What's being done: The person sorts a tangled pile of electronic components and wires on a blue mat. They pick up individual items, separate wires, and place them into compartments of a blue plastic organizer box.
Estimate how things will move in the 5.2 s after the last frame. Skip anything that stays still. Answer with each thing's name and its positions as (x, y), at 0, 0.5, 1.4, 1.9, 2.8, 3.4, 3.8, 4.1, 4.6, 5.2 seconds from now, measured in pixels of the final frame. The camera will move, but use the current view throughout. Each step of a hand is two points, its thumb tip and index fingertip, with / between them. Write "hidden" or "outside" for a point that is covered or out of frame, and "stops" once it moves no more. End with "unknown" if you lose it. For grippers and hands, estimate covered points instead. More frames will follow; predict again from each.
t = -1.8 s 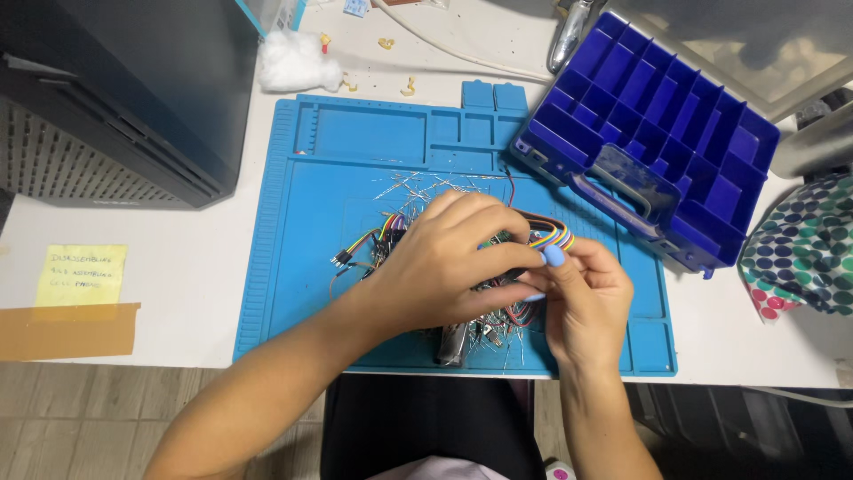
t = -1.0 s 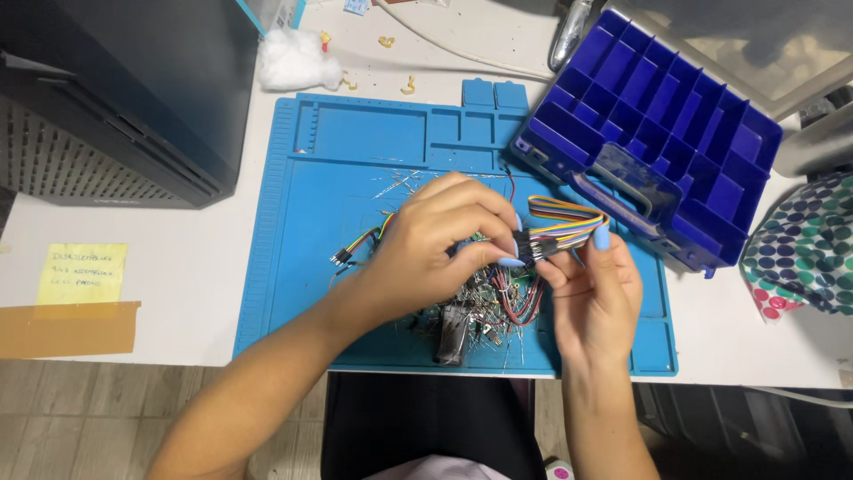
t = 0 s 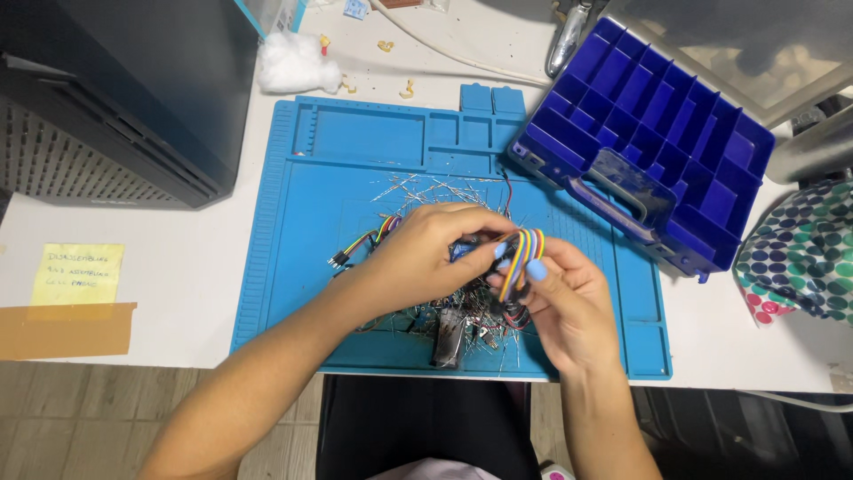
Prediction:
rainbow ribbon of jumper wires: (524, 253) (517, 263) (557, 256) (566, 255) (557, 241) (552, 263) (544, 268) (537, 276) (545, 309) (556, 303)
left hand: (495, 249)/(518, 233) (517, 247)/(517, 242) (546, 273)/(545, 245) (544, 269)/(553, 226) (527, 233)/(527, 206) (525, 254)/(521, 220) (539, 261)/(538, 238) (553, 276)/(558, 254) (540, 271)/(559, 264) (549, 288)/(591, 276)
right hand: (532, 263)/(522, 243) (512, 284)/(513, 269) (571, 257)/(553, 258) (582, 247)/(557, 241) (581, 256)/(574, 241) (542, 293)/(563, 248) (557, 276)/(560, 238) (555, 273)/(546, 242) (559, 283)/(531, 263) (552, 341)/(563, 276)

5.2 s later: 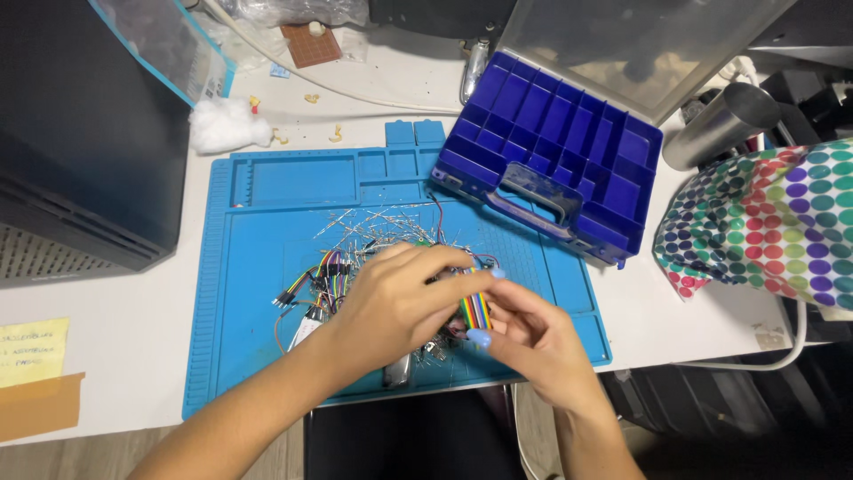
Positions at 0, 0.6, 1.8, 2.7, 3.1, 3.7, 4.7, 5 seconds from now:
rainbow ribbon of jumper wires: (475, 304) (499, 310) (629, 225) (640, 196) (619, 187) (606, 189) (597, 201) (597, 201)
left hand: (458, 290)/(489, 274) (482, 300)/(499, 295) (434, 168)/(437, 155) (426, 186)/(437, 148) (400, 211)/(408, 196) (381, 210)/(389, 201) (391, 240)/(389, 235) (363, 216)/(365, 196)
right hand: (482, 340)/(486, 280) (510, 341)/(512, 297) (630, 248)/(650, 229) (644, 215)/(668, 196) (615, 201)/(640, 197) (598, 205)/(617, 204) (528, 253)/(529, 235) (449, 307)/(447, 279)

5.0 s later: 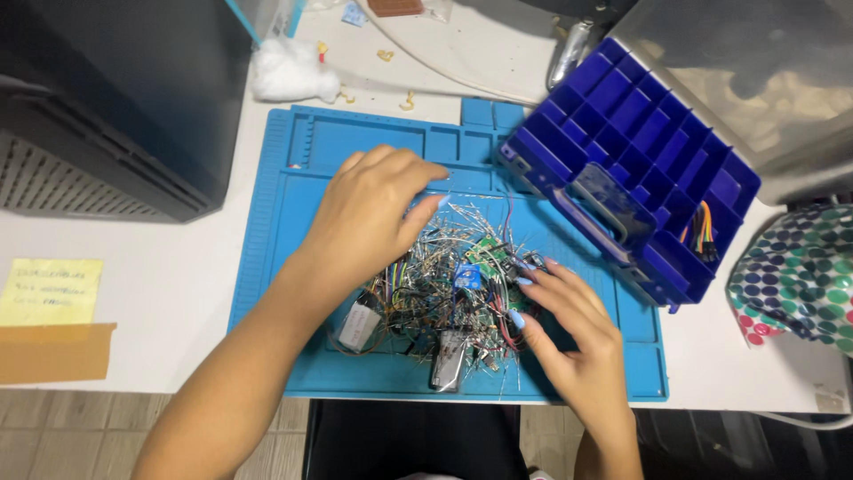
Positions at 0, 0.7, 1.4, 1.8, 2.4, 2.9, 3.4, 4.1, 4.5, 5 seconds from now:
single blue jumper wire: hidden hidden hidden (486, 281) (524, 245) (522, 208) (544, 225) (507, 242) (502, 249) (501, 242)
left hand: (439, 202)/(443, 179) (429, 319)/(459, 271) (455, 293)/(452, 287) (489, 276)/(485, 271) (486, 250)/(496, 249) (480, 226)/(487, 219) (481, 251)/(486, 245) (491, 249)/(495, 241) (492, 258)/(497, 252) (479, 242)/(477, 237)
right hand: (520, 320)/(522, 289) (562, 310)/(562, 291) (484, 314)/(490, 297) (489, 302)/(487, 299) (557, 238)/(541, 253) (563, 211)/(549, 206) (607, 218)/(606, 198) (525, 260)/(514, 238) (502, 261)/(507, 248) (521, 242)/(524, 236)

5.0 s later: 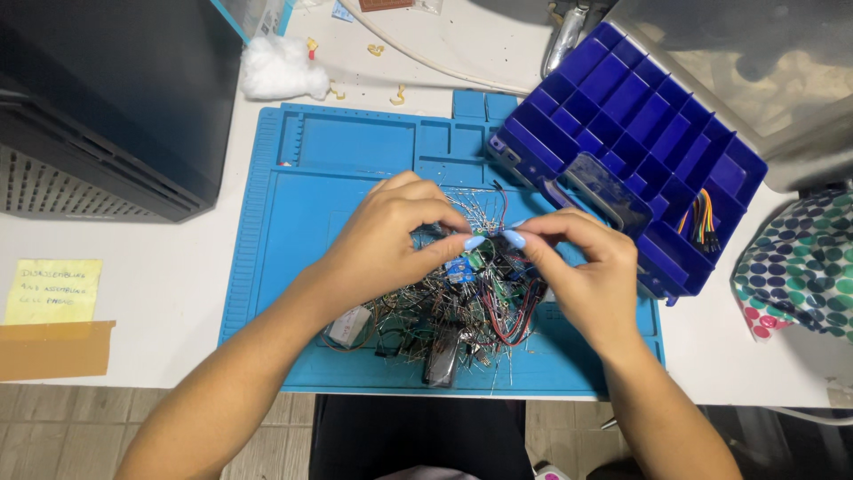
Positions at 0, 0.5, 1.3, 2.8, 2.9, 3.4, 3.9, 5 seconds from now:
single blue jumper wire: (492, 236) (503, 231) (562, 311) (505, 241) (502, 233) (521, 236) (518, 244) (516, 227)
left hand: (469, 236)/(467, 232) (487, 244)/(491, 252) (508, 265)/(521, 273) (491, 260)/(498, 252) (490, 255)/(498, 249) (508, 260)/(510, 252) (503, 263)/(512, 262) (483, 239)/(489, 236)
right hand: (513, 235)/(516, 229) (515, 240)/(516, 230) (507, 276)/(496, 297) (523, 262)/(518, 241) (513, 261)/(514, 246) (502, 255)/(505, 245) (499, 275)/(497, 264) (516, 262)/(511, 249)

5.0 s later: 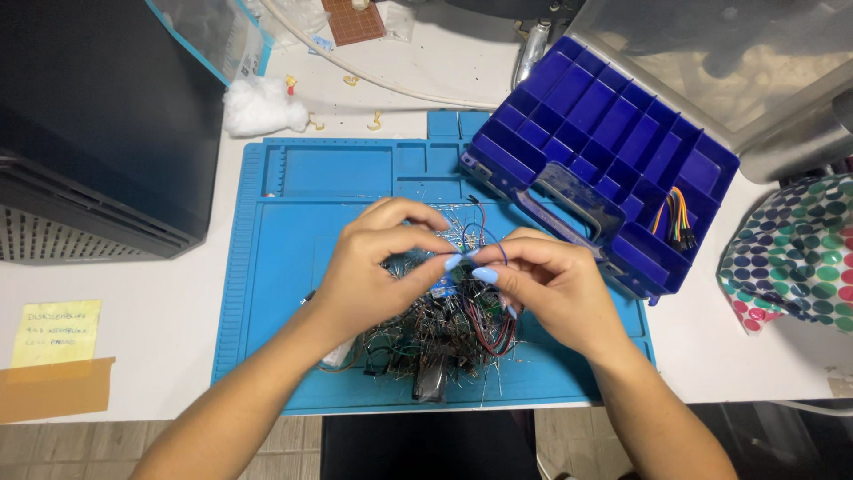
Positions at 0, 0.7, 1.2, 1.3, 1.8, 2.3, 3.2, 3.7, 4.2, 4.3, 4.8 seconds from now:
single blue jumper wire: (481, 241) (479, 255) (472, 245) (472, 246) (493, 251) (480, 240) (482, 262) (485, 277) (478, 278) (480, 274) (465, 248)
left hand: (449, 255)/(453, 252) (453, 273)/(454, 258) (449, 270)/(451, 237) (450, 268)/(451, 231) (454, 287)/(461, 264) (449, 274)/(457, 258) (454, 271)/(463, 258) (466, 302)/(472, 279) (468, 296)/(468, 281) (461, 288)/(463, 278) (435, 245)/(439, 232)
right hand: (486, 274)/(481, 262) (495, 273)/(483, 263) (510, 248)/(495, 239) (510, 246)/(499, 235) (533, 245)/(526, 230) (511, 261)/(514, 237) (471, 291)/(474, 289) (482, 297)/(486, 294) (471, 298)/(475, 290) (469, 299)/(469, 265) (473, 313)/(470, 304)

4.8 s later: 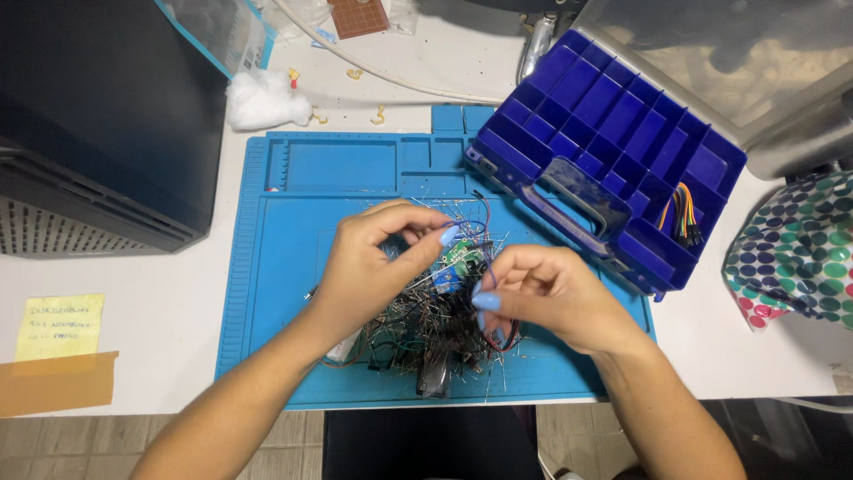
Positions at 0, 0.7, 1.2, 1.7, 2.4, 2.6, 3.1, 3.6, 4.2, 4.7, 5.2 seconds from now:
single blue jumper wire: (475, 240) (490, 252) (492, 265) (490, 261) (498, 264) (493, 258) (493, 258) (479, 252) (488, 259) (485, 271) (476, 274)
left hand: (445, 237)/(449, 224) (461, 273)/(471, 257) (473, 294)/(486, 276) (474, 293)/(482, 280) (468, 275)/(482, 274) (469, 275)/(481, 268) (466, 260)/(475, 250) (445, 236)/(455, 227) (468, 280)/(478, 277) (474, 289)/(483, 280) (463, 260)/(476, 266)
right hand: (482, 306)/(479, 296) (519, 255)/(519, 265) (511, 253)/(507, 263) (514, 245)/(508, 254) (534, 247)/(533, 239) (512, 251)/(511, 259) (491, 294)/(482, 302) (492, 317)/(488, 273) (500, 276)/(503, 256) (491, 273)/(487, 266) (484, 298)/(477, 247)

